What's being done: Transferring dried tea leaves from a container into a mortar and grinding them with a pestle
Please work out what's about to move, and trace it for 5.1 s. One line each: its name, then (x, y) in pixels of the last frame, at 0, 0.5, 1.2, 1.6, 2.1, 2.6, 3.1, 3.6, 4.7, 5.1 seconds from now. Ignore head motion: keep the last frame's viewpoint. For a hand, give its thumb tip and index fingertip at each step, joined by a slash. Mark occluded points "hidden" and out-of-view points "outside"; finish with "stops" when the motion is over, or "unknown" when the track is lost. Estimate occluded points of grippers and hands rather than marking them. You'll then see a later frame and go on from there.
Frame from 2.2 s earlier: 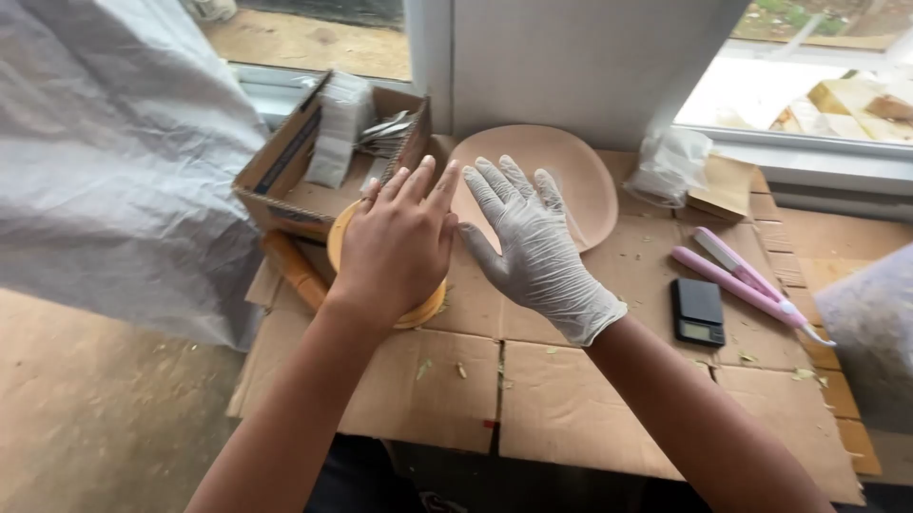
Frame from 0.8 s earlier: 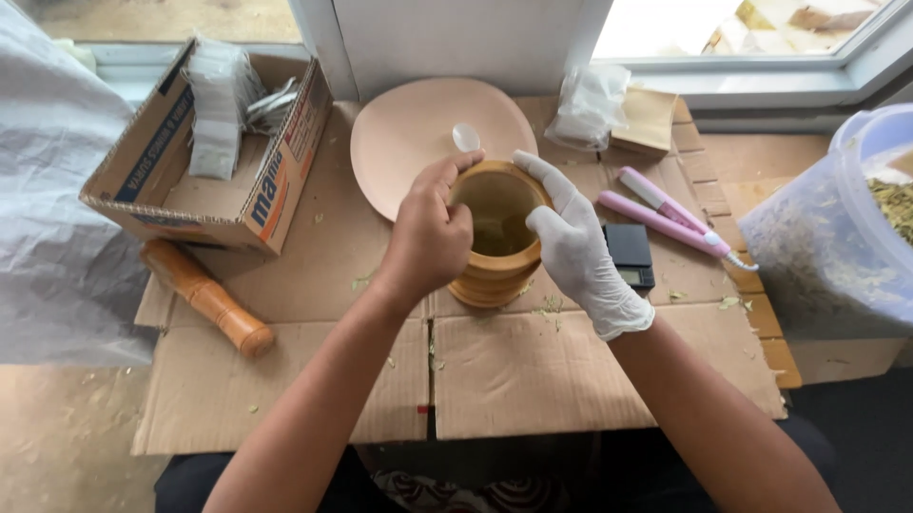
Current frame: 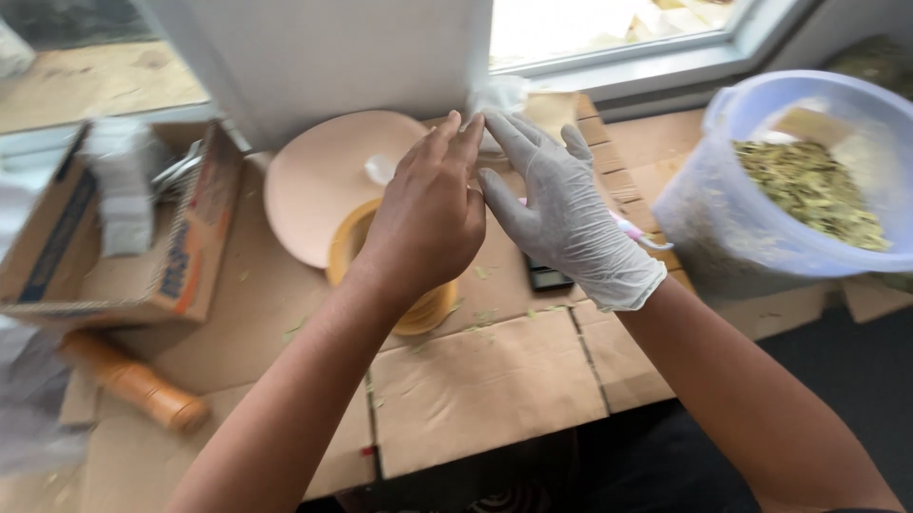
left hand: (460, 192)/(477, 120) (739, 145)/(753, 110) (755, 161)/(785, 140) (761, 159)/(790, 141) (762, 158)/(795, 140) (750, 166)/(812, 103) (755, 165)/(816, 98) (745, 164)/(813, 100) (763, 160)/(824, 84) (759, 161)/(825, 84)
right hand: (477, 175)/(477, 105) (786, 118)/(771, 91) (718, 191)/(710, 186) (746, 191)/(737, 181) (704, 193)/(700, 172) (779, 168)/(774, 140) (757, 193)/(753, 164) (760, 194)/(756, 176) (745, 199)/(748, 194) (760, 191)/(733, 140)

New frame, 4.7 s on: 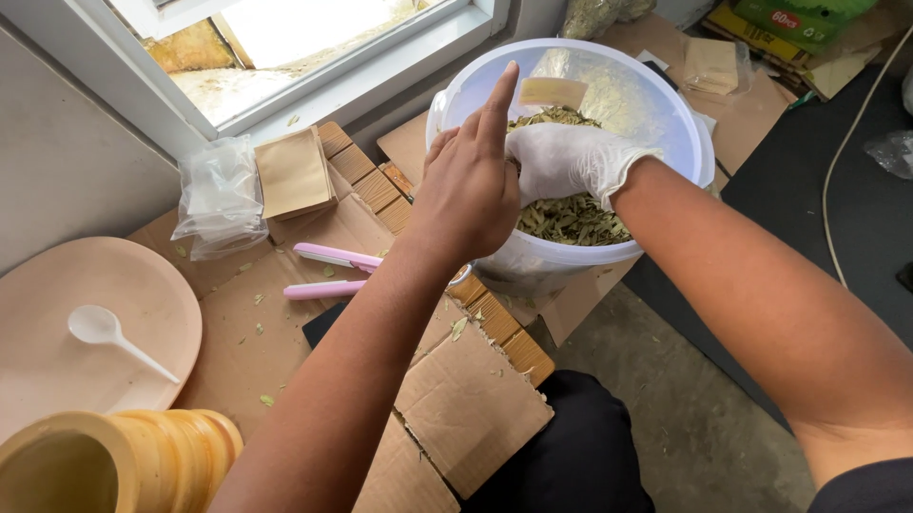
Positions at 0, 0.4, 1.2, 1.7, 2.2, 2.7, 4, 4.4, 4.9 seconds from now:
handful of dried tea leaves: hidden hidden (522, 150) (524, 144) (534, 105) (433, 97) (63, 504) (99, 506) (106, 499)
left hand: (496, 166)/(511, 69) (494, 167)/(511, 69) (497, 169)/(511, 68) (500, 167)/(510, 66) (489, 102)/(448, 44) (330, 136)/(404, 116) outside outside outside
right hand: (513, 196)/(517, 186) (512, 195)/(475, 139) (523, 169)/(496, 160) (527, 164)/(499, 150) (537, 131)/(511, 109) (410, 116)/(369, 75) outside outside outside

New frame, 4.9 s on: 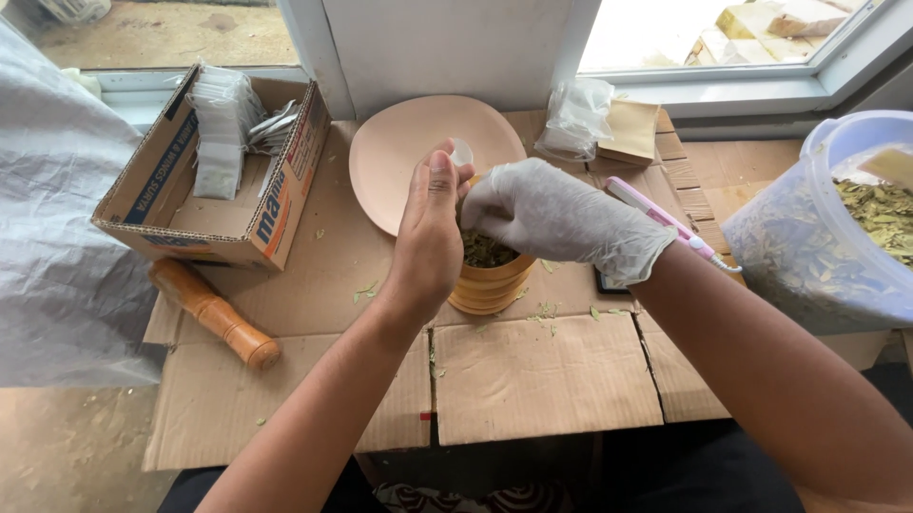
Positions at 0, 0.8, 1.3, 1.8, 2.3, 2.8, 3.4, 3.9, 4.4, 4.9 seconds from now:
handful of dried tea leaves: hidden hidden hidden hidden hidden hidden (869, 194) (863, 195) (874, 193) outside
left hand: (435, 157)/(451, 144) (883, 101)/(823, 101) outside/(908, 118) (855, 182)/(905, 139) (852, 183)/(909, 139) (851, 182)/(910, 139) (845, 190)/outside (841, 190)/outside (854, 185)/outside outside/(893, 104)
right hand: (473, 226)/(454, 229) (760, 172)/(764, 177) (891, 187)/(854, 180) (783, 238)/(772, 232) (788, 236)/(791, 232) (861, 291)/(835, 239) (842, 230)/(827, 222) (842, 224)/(827, 208) (850, 209)/(845, 205) outside

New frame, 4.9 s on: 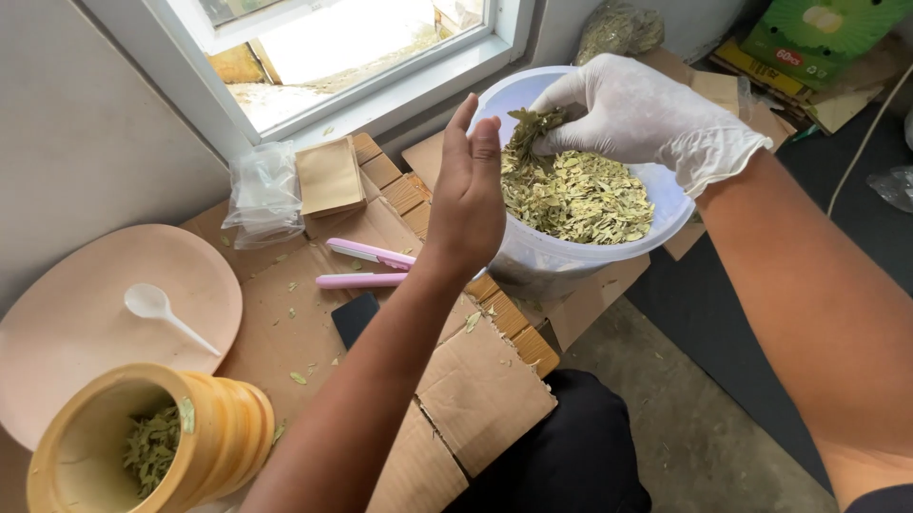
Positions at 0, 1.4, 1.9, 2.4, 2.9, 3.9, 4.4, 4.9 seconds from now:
handful of dried tea leaves: (531, 135) (23, 469) outside outside outside outside hidden hidden
left hand: (486, 126)/(473, 98) outside outside outside (33, 497)/outside outside outside outside
right hand: (531, 152)/(520, 142) (83, 445)/(23, 451) (105, 457)/(41, 447) (178, 450)/(143, 444) (97, 454)/(36, 479) (22, 502)/outside outside outside

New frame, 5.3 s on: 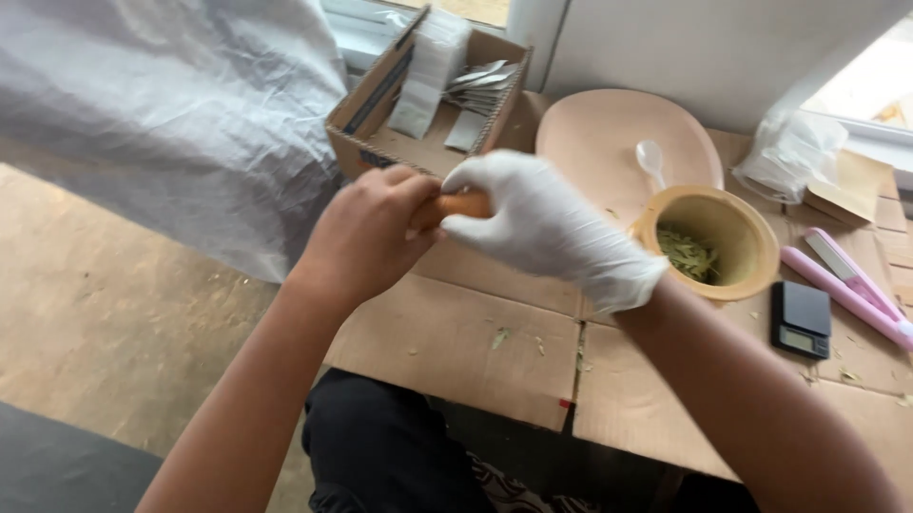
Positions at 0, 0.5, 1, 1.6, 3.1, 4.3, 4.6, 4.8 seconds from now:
wooden mortar: (702, 245) (702, 245) (689, 256) (679, 263) (697, 264) (694, 269) stops
wooden pestle: (425, 212) (877, 173) (793, 203) (726, 200) (749, 221) (745, 226) (743, 203) (734, 204)
left hand: (428, 235)/(437, 195) (829, 257)/(818, 141) (697, 313)/(673, 187) (708, 308)/(664, 184) (732, 309)/(706, 210) (731, 307)/(711, 201) (719, 313)/(692, 204) (722, 314)/(692, 214)
right hand: (445, 227)/(444, 193) outside (758, 138)/(803, 160) (705, 145)/(732, 154) (731, 176)/(749, 186) (715, 187)/(739, 195) (721, 152)/(742, 161) (717, 149)/(740, 156)

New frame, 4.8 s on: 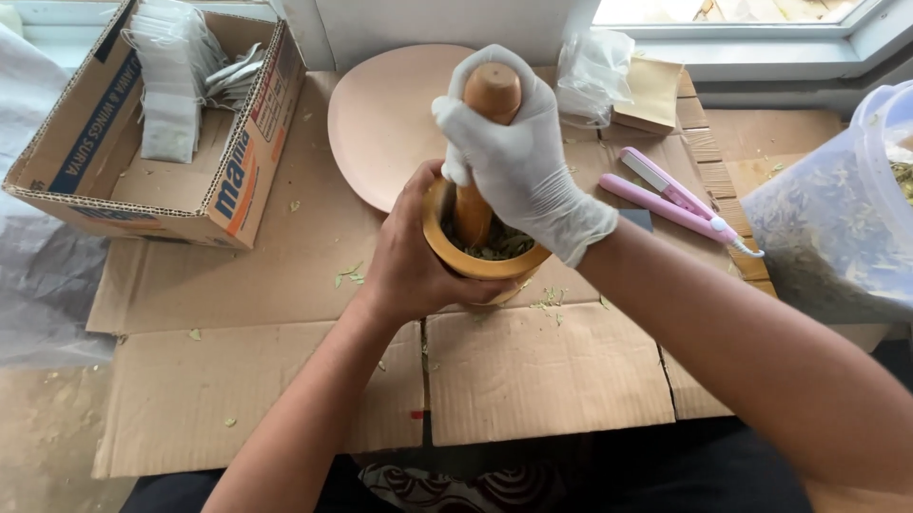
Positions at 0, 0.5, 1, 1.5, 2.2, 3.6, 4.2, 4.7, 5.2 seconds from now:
wooden pestle: (482, 161) (559, 155) (476, 167) (549, 173) (514, 199) (510, 195) (504, 193) (470, 185) (500, 198)
left hand: (517, 280)/(461, 178) (513, 282)/(454, 164) (516, 279)/(476, 186) (512, 285)/(450, 175) (513, 283)/(444, 168) (509, 287)/(454, 175) (507, 288)/(453, 176) (513, 283)/(459, 160) (508, 281)/(444, 156)
right hand: (435, 103)/(459, 106) (537, 32)/(559, 60) (426, 77)/(454, 121) (508, 98)/(537, 136) (456, 160)/(484, 188) (507, 131)/(502, 163) (495, 113)/(494, 149) (423, 145)/(414, 160) (471, 151)/(471, 182)

